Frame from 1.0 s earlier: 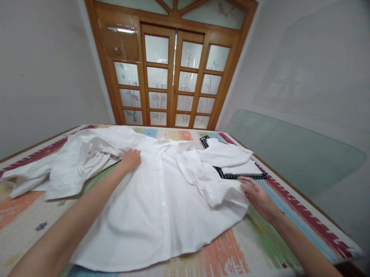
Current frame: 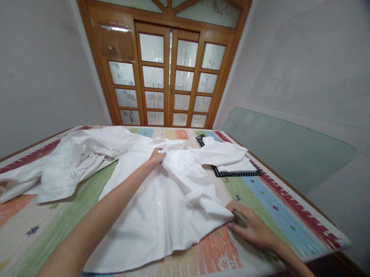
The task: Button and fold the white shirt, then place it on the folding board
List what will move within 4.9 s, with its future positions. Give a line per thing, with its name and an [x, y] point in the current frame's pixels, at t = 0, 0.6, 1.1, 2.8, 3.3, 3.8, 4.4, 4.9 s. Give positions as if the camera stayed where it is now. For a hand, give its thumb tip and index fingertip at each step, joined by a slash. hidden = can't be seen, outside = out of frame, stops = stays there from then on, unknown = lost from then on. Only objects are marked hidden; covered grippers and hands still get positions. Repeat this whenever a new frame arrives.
left hand: [167, 153]/[163, 149] [164, 157]/[160, 154] [186, 186]/[185, 185] outside/[70, 243] [62, 249]/[61, 239] [69, 256]/[68, 249] [65, 261]/[63, 257] [64, 266]/[63, 263]
right hand: [231, 224]/[232, 222] [255, 224]/[260, 238] [237, 227]/[230, 221] unknown

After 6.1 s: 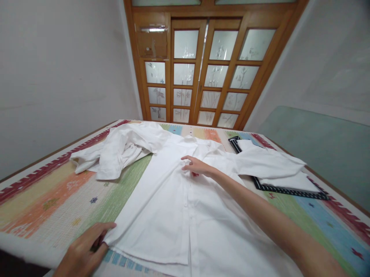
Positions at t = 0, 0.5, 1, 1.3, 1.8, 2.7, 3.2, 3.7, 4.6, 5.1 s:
white button-up shirt: [187, 189] [188, 193] [191, 192] [196, 191] [199, 192] [198, 189] [199, 189] [200, 190] [198, 189] [193, 186]
left hand: [111, 237]/[114, 229] [111, 234]/[116, 227] [111, 235]/[117, 227] [110, 237]/[117, 227] [118, 239]/[113, 246] [168, 222]/[166, 195] [174, 224]/[175, 200] [207, 225]/[199, 198] [205, 227]/[194, 199] [186, 241]/[191, 215]
right hand: [185, 169]/[182, 161] [182, 200]/[174, 190] [184, 254]/[187, 243] [199, 262]/[192, 250] [206, 200]/[204, 201] [207, 161]/[202, 159] [217, 145]/[214, 146] [209, 149]/[206, 148] [207, 153]/[211, 141] [199, 150]/[202, 141]

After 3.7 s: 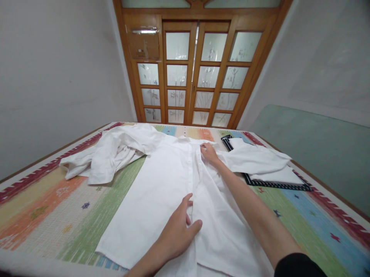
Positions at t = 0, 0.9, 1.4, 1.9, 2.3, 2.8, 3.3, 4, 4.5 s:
white button-up shirt: [193, 189] [191, 188] [186, 186] [187, 185] [188, 182] [188, 181] [188, 176] [187, 182] [187, 182]
left hand: [198, 222]/[192, 196] [195, 224]/[186, 198] [179, 240]/[184, 214] [195, 177]/[195, 167] [194, 176]/[194, 167] [194, 176]/[193, 167] [195, 176]/[194, 164] [191, 170]/[186, 159] [192, 171]/[186, 162]
right hand: [201, 148]/[199, 147] [200, 152]/[203, 140] [192, 150]/[194, 141] [195, 154]/[190, 154] [221, 152]/[219, 150] [215, 147]/[217, 145] unknown

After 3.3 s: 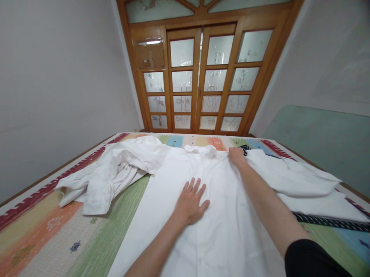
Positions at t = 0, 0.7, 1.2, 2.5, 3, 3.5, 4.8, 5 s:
white button-up shirt: [200, 202] [199, 208] [199, 209] [203, 213] [203, 213] [202, 217] [200, 210] [200, 206]
left hand: [210, 203]/[206, 186] [203, 195]/[197, 179] [204, 196]/[197, 181] [205, 198]/[203, 184] [204, 197]/[203, 184] [204, 199]/[206, 186] [202, 199]/[190, 178] [202, 199]/[186, 177]

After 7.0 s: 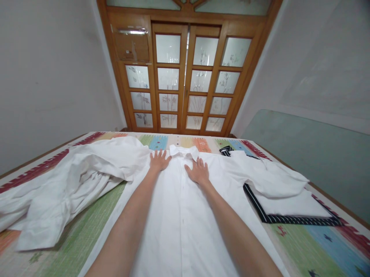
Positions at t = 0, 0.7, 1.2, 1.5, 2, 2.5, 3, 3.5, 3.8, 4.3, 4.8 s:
left hand: [170, 156]/[165, 151] [167, 150]/[167, 144] [169, 149]/[169, 146] [169, 152]/[170, 151] [170, 148]/[169, 149] [171, 146]/[169, 147] [173, 152]/[173, 145] [168, 152]/[171, 150] [167, 153]/[169, 151] [170, 151]/[169, 148] [168, 149]/[171, 145]
right hand: [186, 165]/[193, 160] [190, 161]/[194, 160] [190, 160]/[194, 158] [190, 161]/[194, 157] [190, 161]/[194, 158] [190, 160]/[194, 158] [190, 161]/[194, 160] [203, 159]/[202, 152] [194, 159]/[191, 156] [189, 162]/[188, 156] [188, 162]/[188, 156]

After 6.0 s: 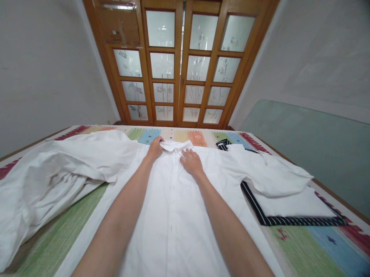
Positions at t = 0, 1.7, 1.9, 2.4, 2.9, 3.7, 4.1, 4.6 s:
left hand: [158, 146]/[165, 142] [160, 151]/[161, 147] [168, 159]/[165, 152] [171, 163]/[173, 156] [173, 157]/[177, 153] [174, 151]/[177, 150] stops
right hand: [182, 157]/[182, 151] [181, 158]/[182, 151] [179, 159]/[182, 151] [183, 157]/[182, 154] [183, 158]/[181, 154] [181, 149]/[179, 144] [180, 150]/[178, 151] [180, 150]/[176, 149]

